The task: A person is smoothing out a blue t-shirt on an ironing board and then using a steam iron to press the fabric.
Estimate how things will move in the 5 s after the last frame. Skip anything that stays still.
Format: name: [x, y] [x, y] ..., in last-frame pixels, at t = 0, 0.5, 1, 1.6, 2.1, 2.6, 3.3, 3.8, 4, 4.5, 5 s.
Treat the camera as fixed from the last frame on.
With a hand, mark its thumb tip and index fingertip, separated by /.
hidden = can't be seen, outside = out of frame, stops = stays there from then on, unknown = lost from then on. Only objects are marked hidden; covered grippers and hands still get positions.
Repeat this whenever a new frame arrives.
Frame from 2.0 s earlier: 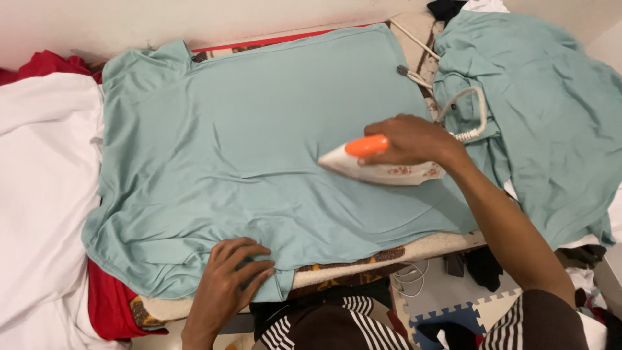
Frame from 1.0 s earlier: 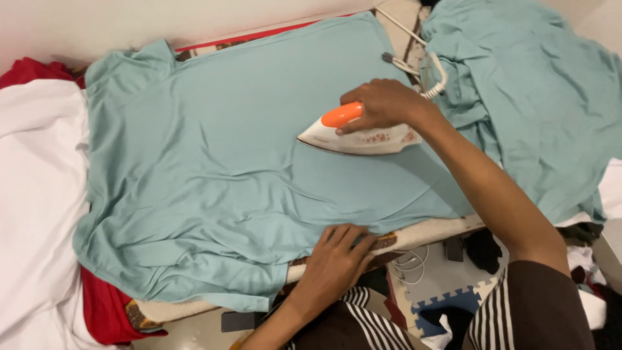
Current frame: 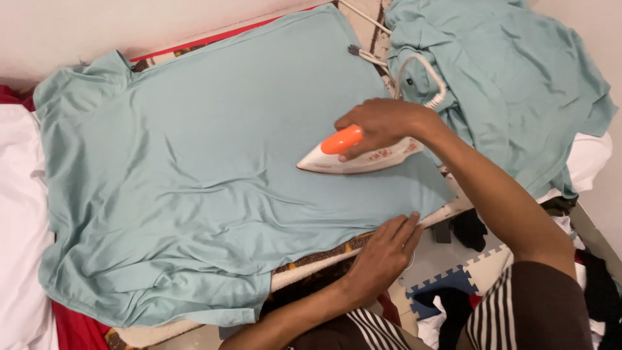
white iron with orange handle: [361, 150] [391, 181] [355, 205] [331, 190] [315, 194] [309, 191] [287, 161] [269, 228] [268, 194] [230, 172] [191, 145]
light blue t-shirt: [238, 160] [238, 160] [242, 161] [239, 159] [238, 160] [229, 170] stops
left hand: [399, 244]/[420, 225] [336, 286]/[342, 267] [264, 289]/[268, 288] [214, 280]/[205, 268] [92, 295]/[50, 295] [44, 345]/[40, 337] [83, 261]/[48, 264] [153, 179]/[139, 160] [156, 160]/[141, 142] [100, 148]/[88, 136] [44, 161]/[37, 165]
right hand: [341, 160]/[362, 144] [372, 190]/[400, 179] [344, 223]/[353, 209] [316, 202]/[330, 186] [304, 212]/[320, 193] [300, 209]/[315, 190] [257, 154]/[275, 137] [261, 252]/[254, 235] [247, 202]/[252, 183] [208, 185]/[219, 165] [160, 154]/[172, 135]

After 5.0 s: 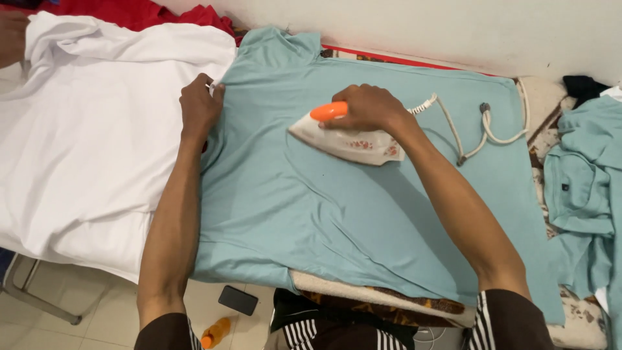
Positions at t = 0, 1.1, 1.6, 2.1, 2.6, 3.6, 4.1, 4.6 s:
white iron with orange handle: [347, 135] [285, 80] [282, 81] [277, 80] [280, 70] [359, 129] [323, 91] [286, 73]
light blue t-shirt: [355, 170] [351, 156] [353, 157] [350, 157] [350, 158] [347, 166] stops
left hand: [221, 86]/[213, 87] [216, 95]/[206, 116] [214, 80]/[217, 96] [200, 88]/[190, 86] [191, 92]/[195, 94] [256, 95]/[250, 79] [241, 93]/[235, 73] [211, 92]/[199, 85]
right hand: [323, 130]/[334, 119] [255, 70]/[282, 63] [259, 79]/[287, 62] [254, 77]/[281, 61] [253, 52]/[283, 48] [346, 136]/[346, 124] [302, 93]/[328, 73] [261, 62]/[290, 52]

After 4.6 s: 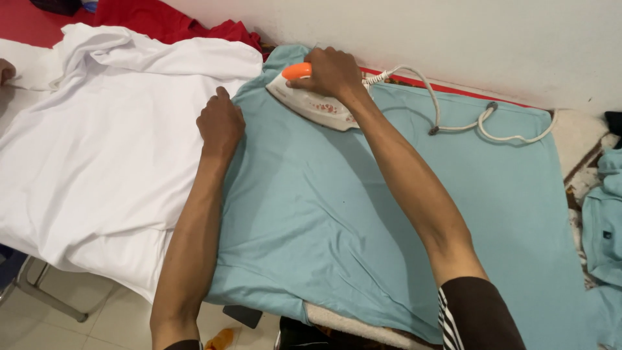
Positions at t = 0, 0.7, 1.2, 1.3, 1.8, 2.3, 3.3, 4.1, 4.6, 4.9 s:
white iron with orange handle: [314, 97] [294, 103] [315, 148] [324, 172] [351, 227] [438, 116] [421, 113] [454, 221] [437, 280] [451, 239]
left hand: [236, 109]/[224, 101] [223, 108]/[219, 120] [226, 102]/[219, 107] [225, 101]/[219, 107] [227, 102]/[221, 104] [308, 130]/[299, 106] [290, 126]/[289, 101] stops
right hand: [289, 85]/[320, 77] [267, 97]/[297, 82] [294, 150]/[304, 138] [303, 177]/[301, 160] [338, 238]/[332, 209] [418, 96]/[451, 98] [399, 96]/[430, 95] [436, 221]/[445, 209] [424, 303]/[412, 277] [432, 241]/[441, 223]

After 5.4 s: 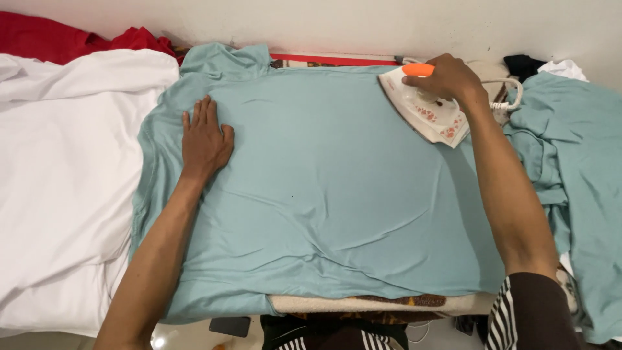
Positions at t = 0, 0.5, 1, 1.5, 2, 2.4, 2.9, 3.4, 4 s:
white iron with orange handle: [426, 103] [294, 108] [395, 97] [441, 149] [453, 232] [442, 204] [448, 249] [479, 236] [473, 209]
right hand: [405, 82]/[432, 87] [264, 86]/[282, 71] [376, 63]/[401, 68] [424, 147]/[431, 142] [445, 245]/[441, 229] [423, 204]/[428, 194] [438, 262]/[434, 241] [473, 251]/[466, 219] [453, 193]/[487, 199]

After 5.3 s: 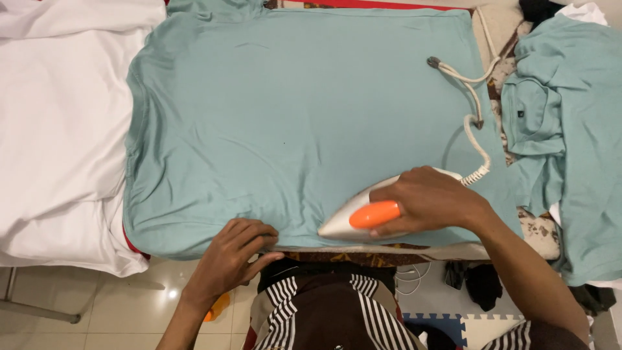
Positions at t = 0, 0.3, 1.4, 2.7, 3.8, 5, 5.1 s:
white iron with orange handle: [385, 212] [376, 156] [327, 170] [277, 168] [213, 178] [254, 133] [255, 130]
left hand: [283, 255]/[273, 244] [199, 215]/[198, 216] [112, 210]/[103, 211] [112, 212]/[105, 208] [103, 213]/[104, 210] [204, 238]/[196, 220] [247, 254]/[243, 234]
right hand: [371, 236]/[398, 217] [350, 144]/[376, 145] [306, 171]/[317, 154] [255, 180]/[268, 160] [193, 198]/[196, 174] [221, 132]/[240, 118] [226, 131]/[244, 119]

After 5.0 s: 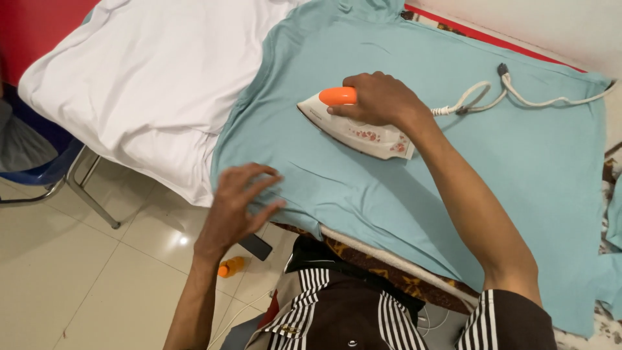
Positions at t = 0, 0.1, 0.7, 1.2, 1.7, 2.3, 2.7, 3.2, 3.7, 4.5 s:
white iron with orange handle: [357, 124] [358, 122] [356, 124] [347, 198] [337, 156] [328, 184] [312, 164] [383, 146] [429, 248] [434, 155]
light blue t-shirt: [398, 134] [398, 134] [399, 133] [407, 129] [408, 136] [406, 137] [409, 138] [412, 133] stops
left hand: [282, 199]/[283, 181] [311, 229]/[316, 210] [309, 213]/[314, 214] [255, 211]/[264, 200] [231, 178]/[210, 178] [213, 178]/[206, 172] [216, 180]/[205, 174] [247, 195]/[250, 188] [286, 183]/[290, 171] [342, 42]/[339, 20]
right hand: [331, 113]/[349, 106] [335, 114]/[351, 108] [332, 116]/[348, 111] [332, 212]/[331, 196] [312, 152]/[326, 142] [314, 201]/[312, 180] [295, 174]/[291, 155] [363, 146]/[368, 134] [411, 265]/[407, 239] [412, 151]/[441, 151]

